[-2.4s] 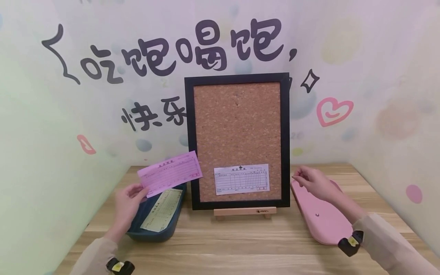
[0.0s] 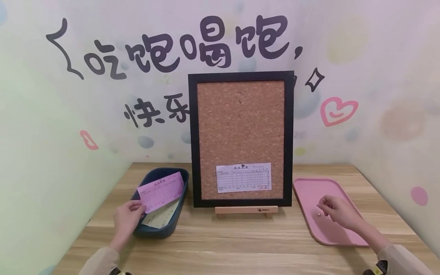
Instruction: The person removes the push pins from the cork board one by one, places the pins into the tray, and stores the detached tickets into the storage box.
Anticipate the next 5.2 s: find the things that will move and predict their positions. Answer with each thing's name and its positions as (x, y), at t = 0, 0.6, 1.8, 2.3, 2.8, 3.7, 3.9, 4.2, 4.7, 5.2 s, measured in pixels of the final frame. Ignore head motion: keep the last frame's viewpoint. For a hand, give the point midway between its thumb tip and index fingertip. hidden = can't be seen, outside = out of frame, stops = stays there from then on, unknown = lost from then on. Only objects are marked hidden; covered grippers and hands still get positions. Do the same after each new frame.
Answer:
pink paper ticket: (162, 192) (162, 193) (164, 200) (163, 201) (162, 206) stops
small metal push pin: (318, 205) (318, 215) stops
left hand: (144, 204) (146, 207) (151, 210) (148, 209) (148, 207) (182, 194) (191, 191) (202, 189) (211, 185) (214, 182)
right hand: (317, 206) (319, 217) (318, 220) (318, 220) (318, 220) (310, 194) (304, 188) (293, 181) (272, 172) (255, 168)

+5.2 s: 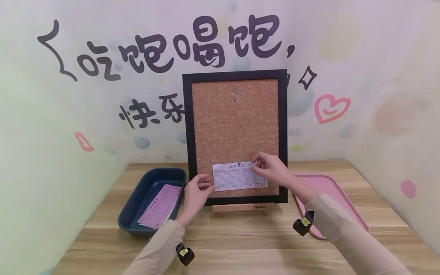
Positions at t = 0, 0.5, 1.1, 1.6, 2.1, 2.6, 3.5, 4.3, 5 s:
right hand: (251, 166) (241, 165) stops

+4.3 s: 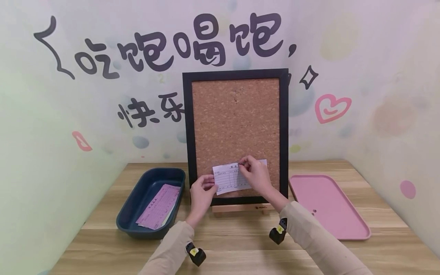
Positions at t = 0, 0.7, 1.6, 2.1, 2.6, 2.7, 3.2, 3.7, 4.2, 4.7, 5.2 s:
white paper ticket: (240, 177) (240, 177) (240, 177) (240, 177) (239, 177) (237, 177) (229, 175) (213, 170) (197, 172) (175, 175) (158, 178)
small metal push pin: (239, 164) (239, 164) (240, 164) (240, 165) (241, 167) (242, 168) (253, 169) (270, 170) (286, 173) (293, 177) (306, 181)
left hand: (215, 181) (215, 180) (214, 179) (214, 179) (212, 178) (210, 178) (202, 177) (187, 174) (170, 177) (148, 183) (133, 188)
right hand: (240, 165) (239, 166) (239, 165) (239, 168) (241, 172) (242, 172) (251, 172) (269, 172) (285, 175) (294, 179) (305, 182)

